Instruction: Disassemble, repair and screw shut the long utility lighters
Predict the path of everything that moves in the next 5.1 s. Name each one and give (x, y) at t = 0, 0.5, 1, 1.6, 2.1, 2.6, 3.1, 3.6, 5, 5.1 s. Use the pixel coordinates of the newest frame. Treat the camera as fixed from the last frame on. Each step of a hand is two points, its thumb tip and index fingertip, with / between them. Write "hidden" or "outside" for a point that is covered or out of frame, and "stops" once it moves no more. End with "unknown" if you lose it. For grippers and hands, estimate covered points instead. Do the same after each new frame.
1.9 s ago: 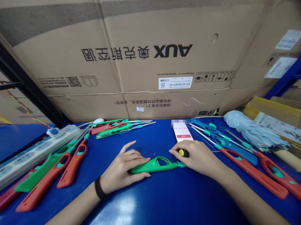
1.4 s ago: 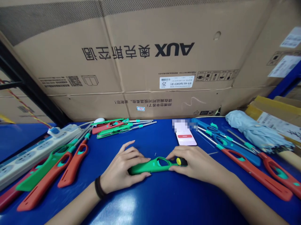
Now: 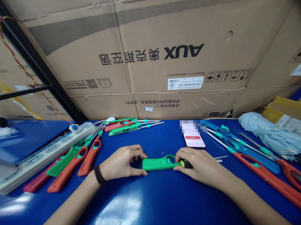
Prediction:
green long utility lighter: (165, 164) (164, 164) (165, 163) (164, 163) (169, 170) (172, 165) (165, 158) (161, 156) (169, 160) (172, 163)
black and yellow screwdriver: (186, 164) (185, 164) (185, 164) (183, 165) (183, 175) (191, 163) (204, 152) (196, 161) (196, 163) (199, 163)
left hand: (147, 175)/(148, 160) (147, 174)/(150, 159) (148, 174)/(150, 160) (149, 164)/(146, 159) (168, 177)/(159, 173) (161, 171)/(155, 167) (155, 162)/(150, 159) (156, 161)/(155, 147) (158, 153)/(163, 155) (160, 149)/(161, 153)
right hand: (177, 167)/(178, 165) (177, 167)/(178, 165) (177, 165)/(177, 167) (175, 166)/(172, 163) (173, 173)/(178, 177) (183, 170)/(181, 165) (191, 165)/(187, 149) (184, 158)/(180, 155) (190, 167)/(189, 164) (194, 170)/(193, 164)

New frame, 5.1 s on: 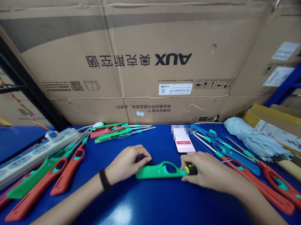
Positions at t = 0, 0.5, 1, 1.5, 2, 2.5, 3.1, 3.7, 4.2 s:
green long utility lighter: (164, 171) (174, 173) (170, 175) (166, 168) (168, 176) (168, 177) (168, 177) (166, 179) (167, 174)
black and yellow screwdriver: (190, 169) (199, 167) (181, 166) (183, 169) (182, 165) (184, 164) (185, 162) (187, 158) (188, 156)
tiny metal screw: (153, 161) (154, 159) (142, 158) (146, 157) (149, 169) (149, 171) (148, 173) (152, 188) hidden
left hand: (151, 157)/(152, 161) (156, 160)/(153, 161) (145, 157)/(141, 160) (145, 157)/(145, 158) (147, 169)/(150, 171) (148, 171)/(150, 173) (144, 173)/(150, 178) (151, 196)/(156, 193) (149, 197)/(154, 180)
right hand: (185, 177)/(185, 171) (198, 185)/(196, 175) (176, 196)/(174, 165) (171, 173)/(169, 168) (171, 167)/(170, 165) (175, 165)/(172, 165) (177, 163)/(173, 163) (179, 157)/(174, 157) (180, 154)/(175, 154)

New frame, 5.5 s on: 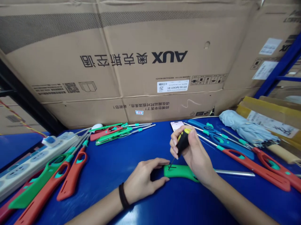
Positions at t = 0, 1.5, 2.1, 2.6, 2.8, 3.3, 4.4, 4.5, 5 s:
green long utility lighter: (184, 173) (179, 173) (179, 173) (179, 173) (179, 173) (180, 173) (199, 170) (197, 170) (179, 174)
black and yellow screwdriver: (182, 141) (172, 150) (170, 148) (175, 150) (170, 151) (177, 150) (176, 148) (180, 150) (173, 152)
left hand: (168, 181)/(171, 164) (168, 181)/(171, 169) (170, 181)/(172, 169) (169, 181)/(172, 170) (169, 181)/(172, 170) (169, 182)/(172, 168) (166, 180)/(171, 173) (167, 180)/(171, 173) (167, 182)/(170, 175)
right hand: (190, 128)/(180, 134) (177, 140)/(167, 140) (176, 137)/(164, 143) (171, 144)/(171, 141) (170, 143)/(164, 145) (181, 138)/(171, 140) (177, 148)/(171, 142) (183, 144)/(170, 141) (181, 144)/(164, 148)

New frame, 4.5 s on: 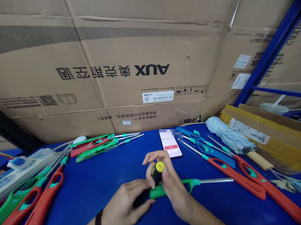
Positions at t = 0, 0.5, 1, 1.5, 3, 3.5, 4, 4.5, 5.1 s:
green long utility lighter: (181, 186) (163, 193) (161, 195) (186, 186) hidden outside stops
black and yellow screwdriver: (158, 173) (151, 175) (150, 174) (150, 180) (195, 147) (200, 151) (191, 158) (188, 159) (187, 161)
green lighter casing cover half: (95, 152) (95, 152) (95, 152) (95, 152) (95, 152) (95, 152) (105, 149) (106, 154) (106, 177)
metal lighter nozzle with wired igniter: hidden hidden hidden hidden hidden hidden hidden (122, 144) (128, 154)
right hand: (161, 166)/(149, 161) (159, 166)/(144, 170) (146, 182)/(149, 168) (146, 189)/(143, 177) (184, 140)/(200, 147) (186, 145)/(202, 150) (182, 149)/(191, 156) (179, 152)/(188, 158) (178, 154)/(186, 159)

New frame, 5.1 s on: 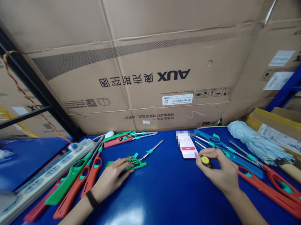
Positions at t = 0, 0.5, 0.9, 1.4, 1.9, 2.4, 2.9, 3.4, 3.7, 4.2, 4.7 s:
black and yellow screwdriver: (206, 162) (210, 162) (214, 163) (200, 147) (193, 158) (192, 161) (192, 162) (195, 161) (190, 165) (190, 167) (189, 169)
green lighter casing cover half: (132, 166) (156, 202) (178, 172) (172, 170) (171, 171) (172, 175) (176, 200) (148, 150) (151, 152) stops
green lighter body half: (134, 161) (140, 184) (169, 166) (172, 162) (170, 163) (169, 164) (167, 164) (167, 165) (167, 164) (167, 166) (166, 168)
teal plastic lighter trigger: (135, 157) (160, 189) (182, 163) (179, 160) (179, 162) (178, 162) (179, 162) (179, 162) (178, 161) (179, 164) (177, 167)
metal lighter nozzle with wired igniter: (152, 149) (199, 208) (205, 171) (204, 169) (213, 169) (222, 168) (221, 167) (223, 168) (220, 166) stops
left hand: (132, 171)/(134, 168) (152, 206)/(158, 205) (181, 175)/(182, 174) (170, 177)/(169, 167) (164, 175)/(165, 166) (165, 177)/(166, 177) (171, 203)/(163, 196) (145, 151)/(145, 151) (147, 152)/(146, 148) (158, 172)/(157, 163) (159, 175)/(156, 164)
right hand: (197, 154)/(206, 160) (200, 154)/(209, 160) (202, 154)/(212, 161) (198, 146)/(194, 145) (185, 159)/(186, 156) (183, 161)/(185, 160) (184, 162)/(185, 161) (185, 158)/(187, 156) (184, 163)/(179, 155) (184, 166)/(179, 161) (183, 170)/(180, 167)

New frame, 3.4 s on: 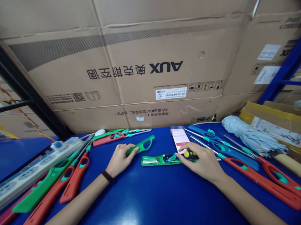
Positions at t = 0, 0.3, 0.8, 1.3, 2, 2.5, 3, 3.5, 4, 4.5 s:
black and yellow screwdriver: (190, 155) (185, 160) (185, 162) (184, 165) (187, 161) (187, 172) (185, 173) (186, 167) (186, 169) (185, 170)
green lighter body half: (161, 161) (161, 161) (160, 163) (159, 164) (168, 188) (161, 185) (160, 184) (163, 183) stops
teal plastic lighter trigger: (173, 157) (172, 158) (173, 160) (172, 164) (175, 161) stops
clear lighter fuel tank: (150, 162) (150, 162) (150, 164) (149, 165) (157, 191) (151, 187) (151, 187) (151, 186) (144, 162) (146, 161)
metal lighter nozzle with wired igniter: (218, 159) (216, 159) (215, 159) (214, 158) (218, 161) (220, 166) (220, 167) (224, 168) stops
left hand: (137, 147)/(137, 148) (139, 149)/(139, 145) (151, 169)/(150, 160) (151, 173)/(148, 161) (161, 198)/(157, 185) (153, 191)/(151, 180) (155, 191)/(150, 181) (153, 186)/(150, 183) (146, 169)/(148, 165) (154, 186)/(155, 180)
right hand: (179, 152)/(181, 151) (179, 159)/(173, 151) (178, 161)/(174, 157) (177, 166)/(174, 163) (178, 163)/(175, 156) (179, 175)/(181, 175) (178, 176)/(180, 177) (181, 169)/(181, 169) (184, 172)/(180, 170) (183, 174)/(180, 172)

